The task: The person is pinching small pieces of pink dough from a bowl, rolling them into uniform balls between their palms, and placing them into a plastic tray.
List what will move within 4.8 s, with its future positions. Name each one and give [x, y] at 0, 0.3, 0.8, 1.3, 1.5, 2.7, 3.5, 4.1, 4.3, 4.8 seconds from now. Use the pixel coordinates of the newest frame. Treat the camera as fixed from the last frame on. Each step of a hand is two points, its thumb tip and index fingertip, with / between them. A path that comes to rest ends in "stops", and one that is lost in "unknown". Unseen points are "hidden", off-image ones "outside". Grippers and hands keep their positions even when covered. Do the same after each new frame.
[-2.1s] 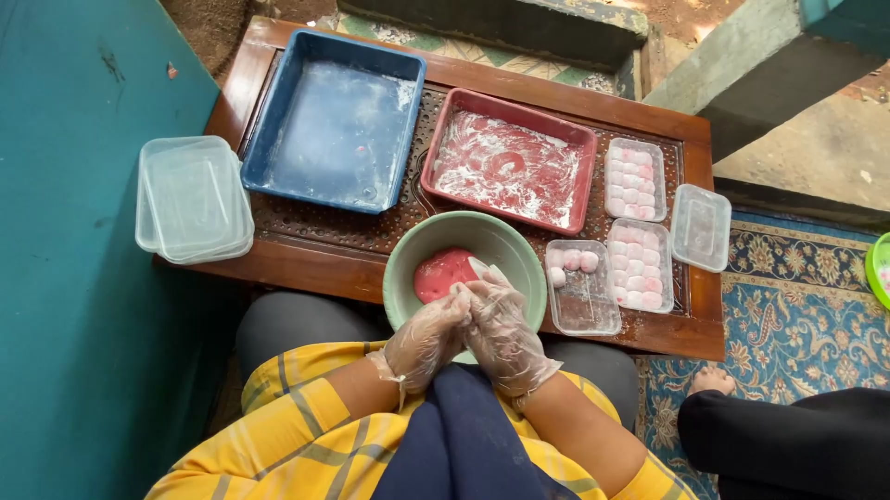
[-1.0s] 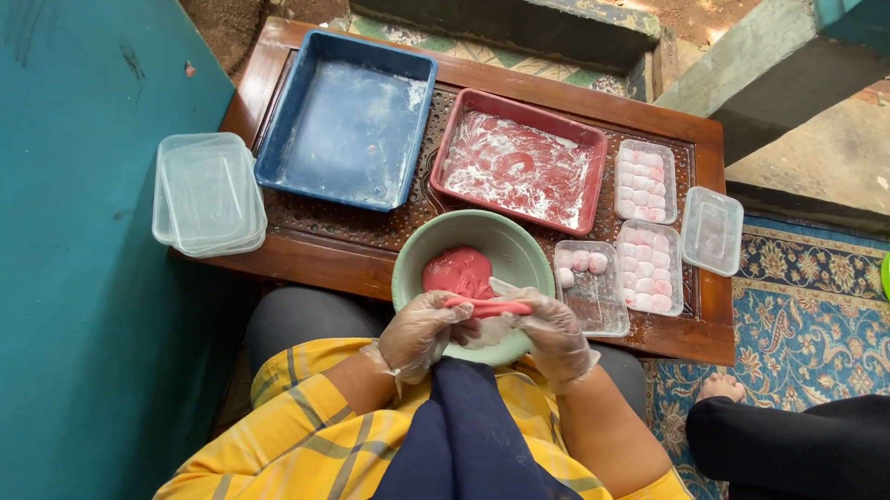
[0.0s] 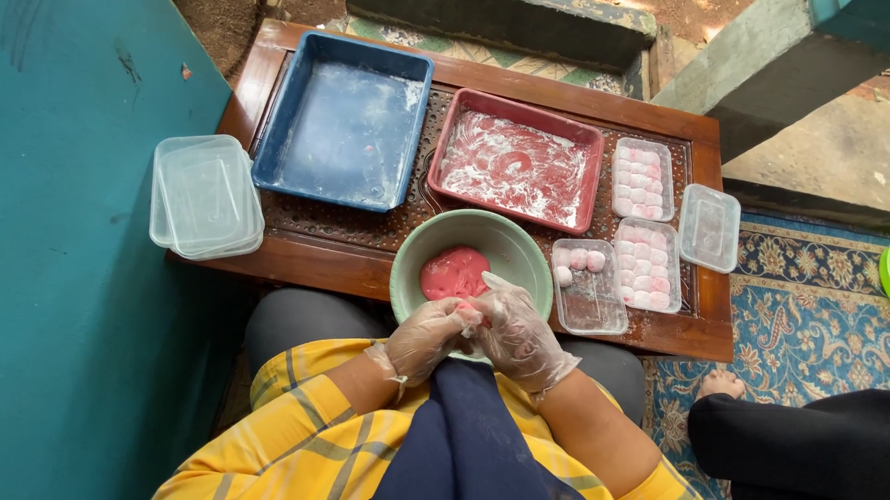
small piece of pink dough: [466, 308] [482, 314] [481, 303] [469, 316] [462, 319] [467, 306] [497, 316] [473, 314] [466, 313] [494, 309]
left hand: [479, 311]/[478, 321] [471, 314]/[463, 322] [456, 284]/[471, 302] [492, 295]/[505, 294] [477, 318]/[473, 327] [493, 308]/[498, 304] [477, 314]/[471, 317] [482, 302]/[485, 311] [499, 300]/[497, 308] [476, 302]/[467, 312]
right hand: [461, 325]/[456, 296] [501, 322]/[498, 313] [499, 308]/[515, 284] [464, 332]/[456, 298] [468, 333]/[455, 338] [463, 340]/[479, 274] [517, 322]/[516, 314] [451, 338]/[446, 300] [467, 333]/[464, 304] [506, 314]/[504, 305]

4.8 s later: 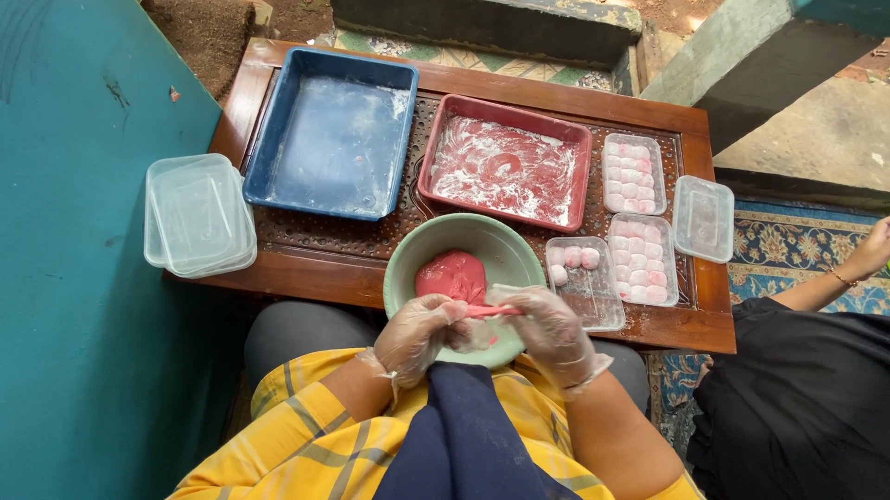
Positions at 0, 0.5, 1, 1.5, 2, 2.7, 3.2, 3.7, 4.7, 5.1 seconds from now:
small piece of pink dough: [484, 310] [467, 316] [460, 323] [484, 308] [463, 327] [473, 305] [464, 306] [463, 312] [452, 309] [472, 315]
left hand: [466, 303]/[458, 314] [460, 301]/[489, 296] [479, 296]/[496, 300] [471, 299]/[463, 315] [476, 296]/[482, 304] [458, 307]/[481, 311] [476, 308]/[471, 316] [476, 293]/[488, 295] [459, 270]/[480, 255] [456, 262]/[497, 259]
right hand: [495, 314]/[493, 305] [465, 303]/[482, 289] [449, 325]/[454, 303] [506, 311]/[510, 308] [443, 332]/[444, 305] [491, 309]/[487, 283] [472, 309]/[472, 305] [465, 332]/[468, 290] [447, 327]/[456, 289] [469, 287]/[489, 223]

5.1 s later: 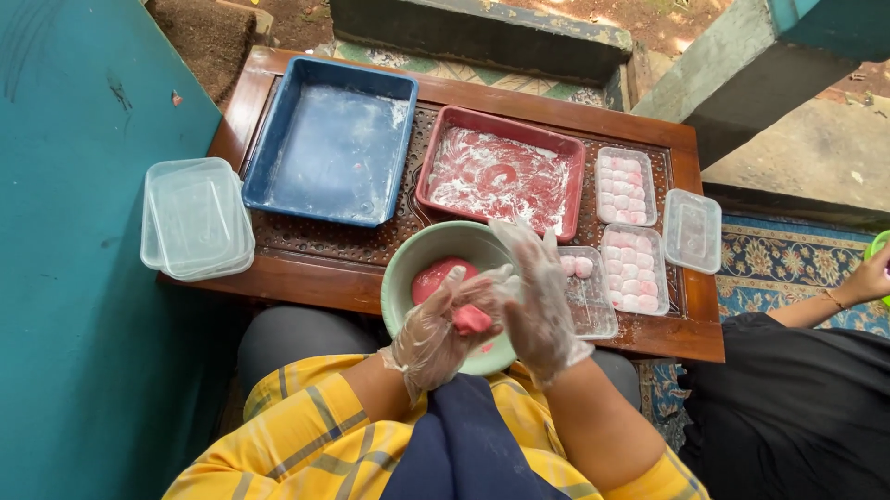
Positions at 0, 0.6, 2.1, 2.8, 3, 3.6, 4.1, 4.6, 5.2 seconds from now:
left hand: [457, 267]/[497, 265] [460, 276]/[479, 274] [427, 259]/[486, 219] [422, 282]/[444, 254] [424, 241]/[475, 230] [444, 274]/[508, 293] [451, 272]/[488, 284] [445, 271]/[485, 281] [425, 285]/[450, 247]
right hand: [469, 293]/[489, 231] [445, 315]/[442, 233] [412, 355]/[389, 277] [395, 380]/[373, 300] [435, 333]/[434, 249] [491, 345]/[471, 255] [560, 302]/[558, 297] [538, 327]/[565, 278] [444, 331]/[430, 239]

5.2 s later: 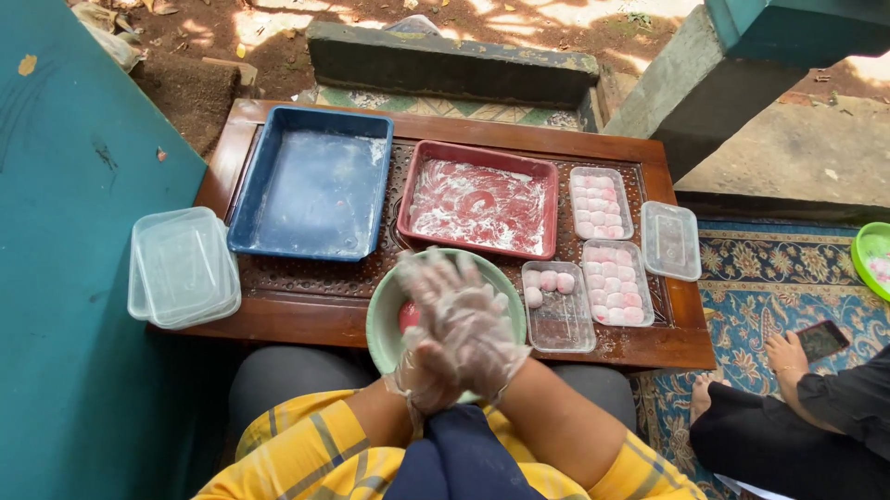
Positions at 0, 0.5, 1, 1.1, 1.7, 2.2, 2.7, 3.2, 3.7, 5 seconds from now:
left hand: [403, 315]/[427, 276] [406, 364]/[404, 293] [440, 276]/[480, 266] [414, 342]/[406, 268] [461, 376]/[402, 325] [483, 330]/[480, 301] [407, 331]/[384, 268] [405, 297]/[430, 267] [386, 286]/[397, 236] [379, 293]/[377, 236]
right hand: [418, 358]/[403, 269] [421, 347]/[406, 275] [427, 333]/[424, 262] [393, 362]/[380, 278] [437, 328]/[427, 251] [367, 430]/[342, 357] [396, 339]/[387, 272] [411, 349]/[402, 270] [382, 399]/[358, 335] [358, 397]/[330, 327]

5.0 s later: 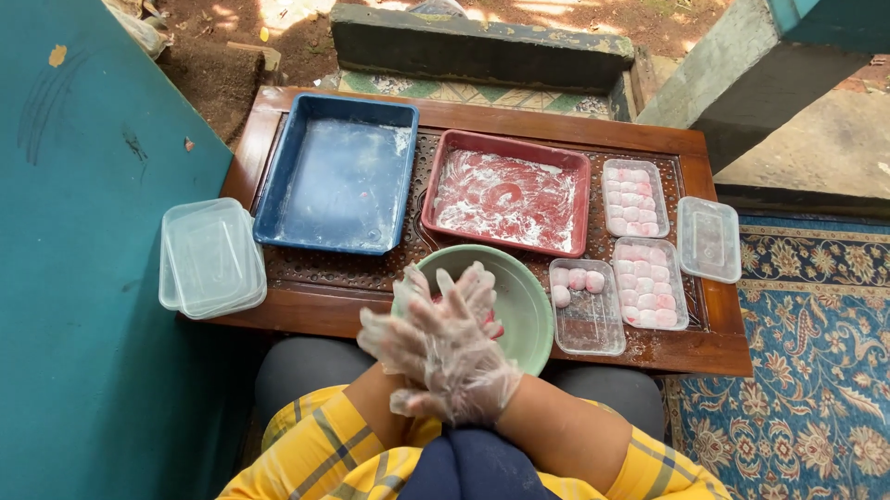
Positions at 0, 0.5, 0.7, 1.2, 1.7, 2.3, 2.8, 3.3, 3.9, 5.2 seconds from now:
small piece of pink dough: hidden [464, 327] [463, 357] [493, 219] [483, 210] [472, 191] [463, 174] [459, 184] [454, 195] hidden
red floured tray: [508, 193] [508, 193] [508, 193] [508, 193] [508, 193] [508, 193] [513, 189] [534, 186] [510, 192] [502, 186]
left hand: [410, 295]/[408, 233] [456, 287]/[448, 238] [452, 290]/[423, 227] [410, 291]/[395, 262] stops
right hand: [386, 400]/[359, 328] [461, 286]/[450, 246] [449, 315]/[433, 320] [495, 186]/[503, 189] [478, 217]/[471, 207] [442, 199]/[434, 175] [452, 185]/[456, 166] [462, 185]/[465, 175] [449, 186]/[458, 196] [446, 196]/[446, 172]

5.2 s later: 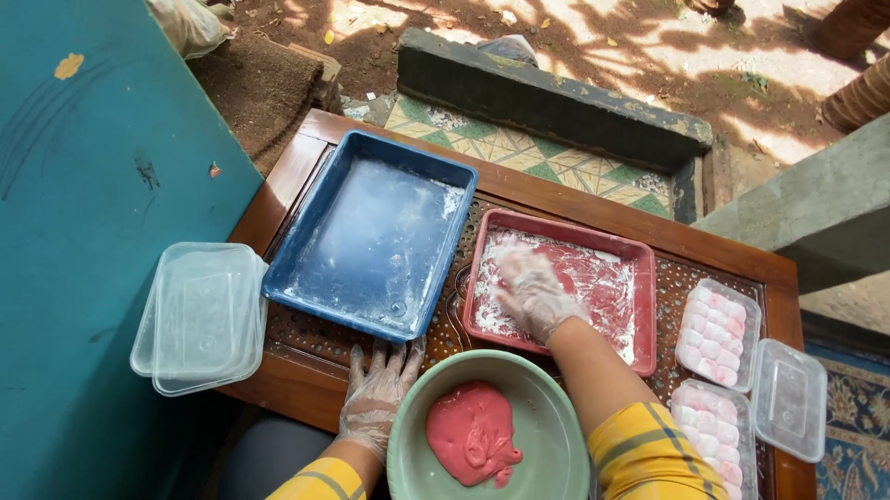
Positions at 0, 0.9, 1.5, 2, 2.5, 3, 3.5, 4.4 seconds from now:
small piece of pink dough: hidden hidden hidden [545, 300] [573, 303] [642, 446] [622, 437] [621, 439]
right hand: [494, 292]/[498, 258] [548, 302]/[534, 273] [527, 282]/[546, 243] [581, 304]/[573, 277] [576, 300]/[560, 297] [644, 446]/[642, 432] [628, 445]/[627, 446] [615, 466]/[620, 452]

